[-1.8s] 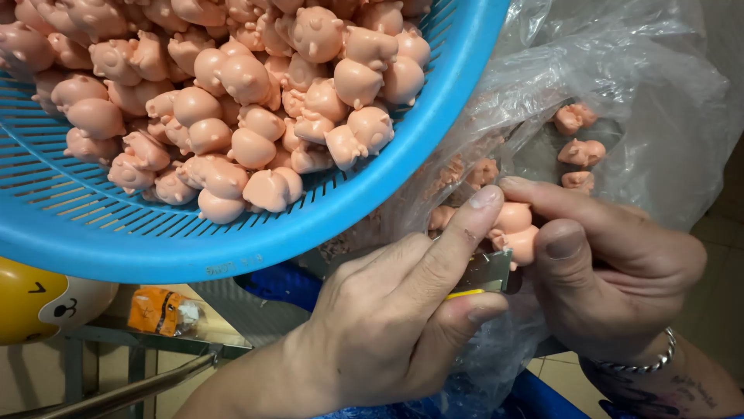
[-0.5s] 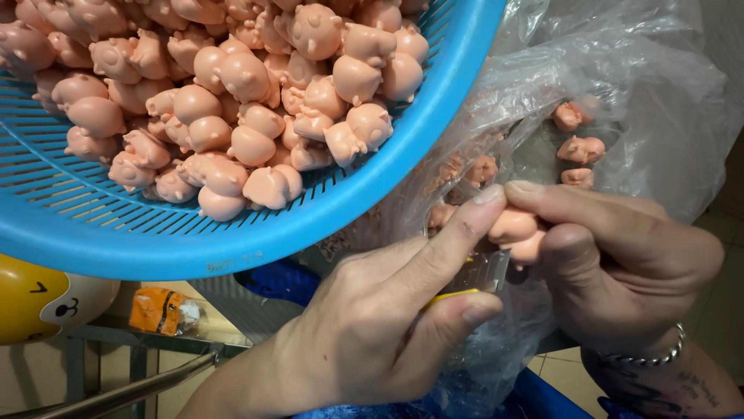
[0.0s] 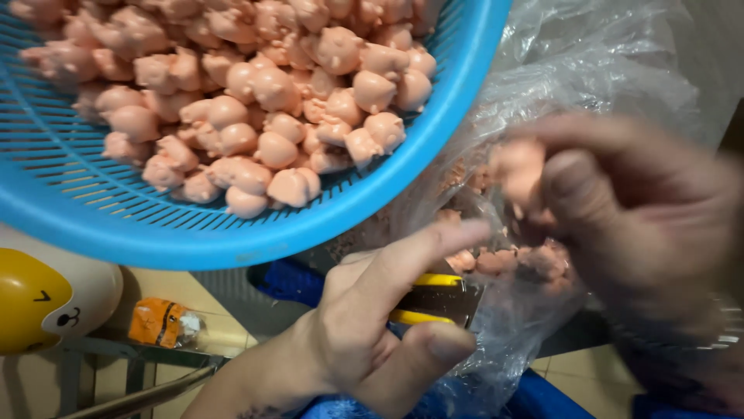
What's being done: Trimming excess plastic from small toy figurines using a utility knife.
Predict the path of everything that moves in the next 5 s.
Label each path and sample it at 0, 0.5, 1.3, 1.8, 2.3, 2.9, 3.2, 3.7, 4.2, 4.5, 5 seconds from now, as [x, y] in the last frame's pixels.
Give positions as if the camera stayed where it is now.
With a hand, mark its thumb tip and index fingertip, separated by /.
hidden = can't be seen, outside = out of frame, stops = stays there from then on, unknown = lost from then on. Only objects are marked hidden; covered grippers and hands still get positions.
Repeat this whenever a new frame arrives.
yellow utility knife: [437, 299] [433, 303] [461, 260] [469, 251] [471, 256] [462, 247] [468, 248] [470, 248] [469, 249] [465, 246] [422, 288]
pink toy figurine: hidden [540, 169] [516, 202] [515, 226] [514, 237] [507, 207] [508, 213] [510, 217] [507, 224] [505, 224] [430, 26]
left hand: [465, 327]/[464, 227] [459, 338]/[469, 258] [479, 283]/[473, 189] [485, 279]/[484, 187] [485, 275]/[496, 208] [480, 270]/[472, 176] [476, 274]/[474, 183] [485, 275]/[480, 184] [488, 275]/[486, 181] [483, 272]/[483, 178] [458, 314]/[444, 182]
right hand: [558, 186]/[531, 134] [551, 195]/[509, 151] [523, 224]/[506, 159] [533, 232]/[509, 197] [521, 252]/[502, 215] [535, 215]/[494, 157] [534, 219]/[494, 177] [538, 223]/[499, 172] [529, 240]/[503, 180] [528, 240]/[501, 180] [562, 124]/[519, 46]

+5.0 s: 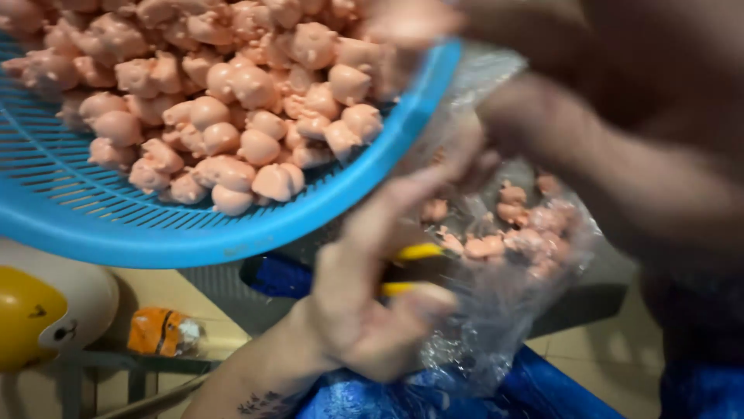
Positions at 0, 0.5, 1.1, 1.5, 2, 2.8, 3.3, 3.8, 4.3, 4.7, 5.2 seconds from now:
yellow utility knife: [414, 269] [476, 263] [458, 331] [496, 385] [439, 267] [468, 266] [485, 265] [485, 253] [477, 258] [417, 267] [431, 249]
pink toy figurine: hidden hidden hidden hidden hidden hidden hidden hidden [543, 222] [507, 202] [474, 236]
clear plastic bag of figurines: [500, 209] [515, 215] [508, 210] [506, 211] [519, 217] [534, 230] [522, 215] [518, 210] [523, 160] stops
left hand: [449, 291]/[429, 168] [488, 283]/[467, 247] [489, 348]/[470, 290] [531, 412]/[507, 342] [464, 279]/[445, 233] [507, 364]/[474, 330] [494, 290]/[498, 247] [488, 277]/[497, 240] [478, 279]/[493, 248] [485, 262]/[453, 211] [489, 255]/[473, 211]
right hand: [538, 108]/[495, 36] [483, 136]/[490, 117] [422, 195]/[423, 157] [478, 135]/[481, 130] [525, 136]/[528, 164] [553, 303]/[592, 259] [497, 265]/[485, 186] [496, 241]/[476, 206] [525, 205]/[523, 222] [559, 187]/[503, 184] [486, 281]/[465, 218]

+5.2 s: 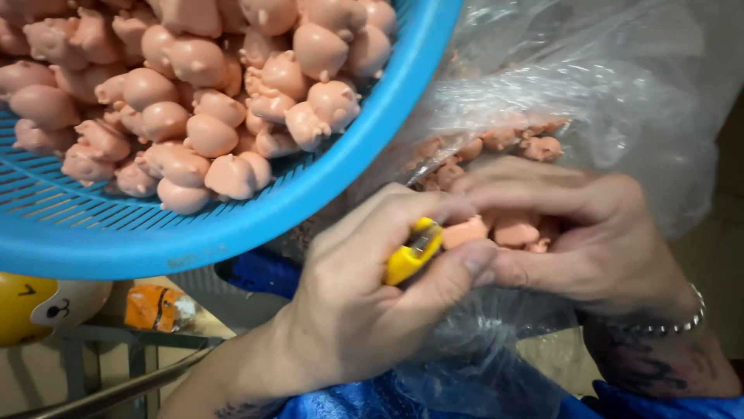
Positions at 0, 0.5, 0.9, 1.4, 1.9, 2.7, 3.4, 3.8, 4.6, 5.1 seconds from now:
yellow utility knife: [413, 250] [456, 236] [448, 230] [460, 239] [461, 241] [456, 275] [468, 240] [466, 243] stops
pink toy figurine: [467, 233] [528, 193] [508, 196] [525, 191] [514, 194] [540, 205] [500, 197] [498, 203] [497, 208] [498, 211]
left hand: [483, 260]/[466, 206] [465, 267]/[460, 171] [457, 265]/[461, 176] [470, 269]/[479, 186] [473, 271]/[480, 181] [473, 316]/[501, 207] [478, 261]/[463, 174] [479, 264]/[464, 174] [471, 270]/[462, 181] [470, 271]/[464, 186]
right hand: [480, 282]/[460, 209] [535, 238]/[508, 176] [537, 229]/[488, 183] [519, 234]/[506, 146] [501, 241]/[503, 164] [573, 210]/[506, 222] [526, 236]/[483, 157] [525, 235]/[482, 165] [515, 241]/[486, 169] [512, 247]/[489, 172]

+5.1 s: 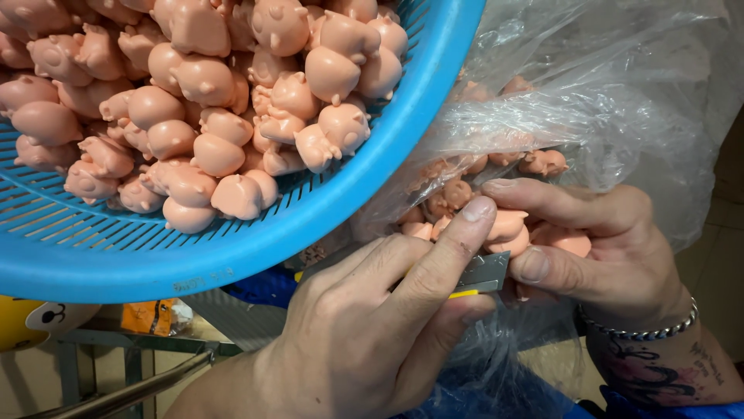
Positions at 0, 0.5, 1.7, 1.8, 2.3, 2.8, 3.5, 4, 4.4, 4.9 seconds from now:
yellow utility knife: [477, 276] [473, 268] outside [397, 349] [430, 310] [403, 296] [447, 282] [492, 271] [496, 273] [490, 277]
pink toy figurine: [507, 233] [502, 232] outside hidden hidden hidden hidden hidden hidden hidden
pink toy figurine: hidden hidden hidden [534, 187] [492, 256] [485, 228] [525, 212] [529, 220] [530, 231] [531, 245]
left hand: [483, 301]/[478, 215] [474, 293]/[475, 213] outside/[449, 360] [483, 370]/[449, 321] [493, 304]/[484, 206] [462, 269]/[453, 226] [458, 331]/[461, 233] [488, 305]/[486, 213] [494, 305]/[502, 213] [492, 298]/[508, 225]
right hand: [521, 268]/[497, 192] [516, 269]/[493, 192] [523, 101]/outside [612, 183]/[470, 58] [530, 283]/[481, 208] [544, 252]/[471, 191] [557, 226]/[481, 194] [535, 265]/[517, 182] [519, 285]/[530, 206] [518, 293]/[534, 228]

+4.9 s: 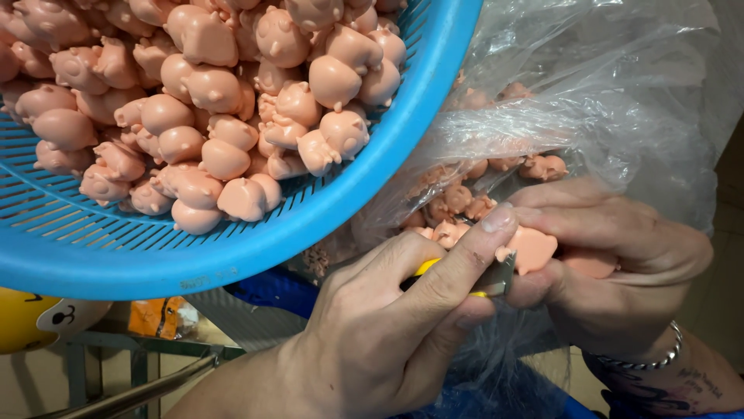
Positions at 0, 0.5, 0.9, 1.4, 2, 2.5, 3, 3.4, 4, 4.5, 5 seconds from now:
yellow utility knife: [482, 278] [498, 280] [495, 278] [494, 281] [492, 277] [493, 284] [488, 283] [474, 283] [421, 348] [453, 261] [458, 252]
pink toy figurine: [527, 249] [533, 232] [530, 235] [527, 241] [519, 242] [517, 249] [518, 253] [535, 238] [227, 61] stops
pink toy figurine: hidden hidden hidden hidden hidden hidden hidden hidden [644, 117] [528, 199] [511, 207]
pink toy figurine: hidden hidden hidden hidden hidden hidden hidden hidden [579, 224] [544, 263] [548, 278]
left hand: [484, 299]/[499, 228] [492, 309]/[497, 220] [491, 306]/[496, 219] [491, 310]/[495, 223] [484, 305]/[491, 220] [486, 312]/[496, 232] [481, 309]/[495, 233] [462, 313]/[482, 226] [394, 399]/[469, 317] [443, 286]/[457, 195] [456, 286]/[462, 190]
right hand: [515, 296]/[530, 232] [572, 211]/[524, 193] [567, 220]/[522, 198] [561, 231]/[524, 203] [540, 236]/[521, 196] [539, 242]/[518, 210] [542, 249]/[516, 217] [566, 210]/[518, 191] [556, 174]/[515, 110] [532, 215]/[490, 172] [526, 244]/[510, 156]

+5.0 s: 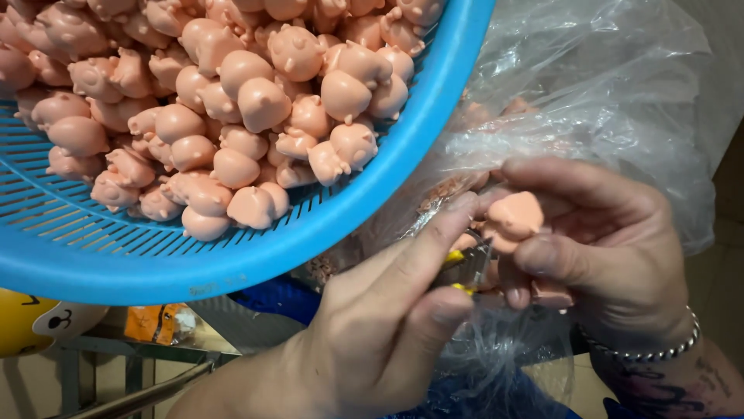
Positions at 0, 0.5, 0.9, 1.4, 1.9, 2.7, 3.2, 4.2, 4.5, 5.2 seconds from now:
yellow utility knife: [463, 267] [479, 272] [472, 265] [484, 280] [487, 282] [482, 277] [481, 279] [428, 331] [420, 301] [480, 271]
pink toy figurine: [513, 221] [515, 240] [510, 233] [514, 237] [515, 237] [509, 240] [508, 246] [124, 54] stops
pink toy figurine: [549, 291] [537, 297] [528, 302] [567, 300] [565, 300] [559, 295] [555, 298] [575, 216] [489, 203] [517, 235]
left hand: [462, 299]/[467, 206] [482, 305]/[482, 230] [468, 295]/[470, 223] [484, 308]/[479, 220] [491, 314]/[482, 223] [487, 310]/[480, 222] [478, 309]/[485, 221] [490, 347]/[480, 261] [468, 291]/[460, 234] [481, 301]/[479, 212]
right hand: [527, 257]/[512, 172] [521, 284]/[527, 214] [516, 271]/[517, 204] [555, 220]/[511, 199] [555, 220]/[509, 201] [550, 226]/[506, 203] [545, 239]/[509, 211] [631, 227]/[507, 186] [532, 185]/[450, 190] [510, 285]/[521, 211]

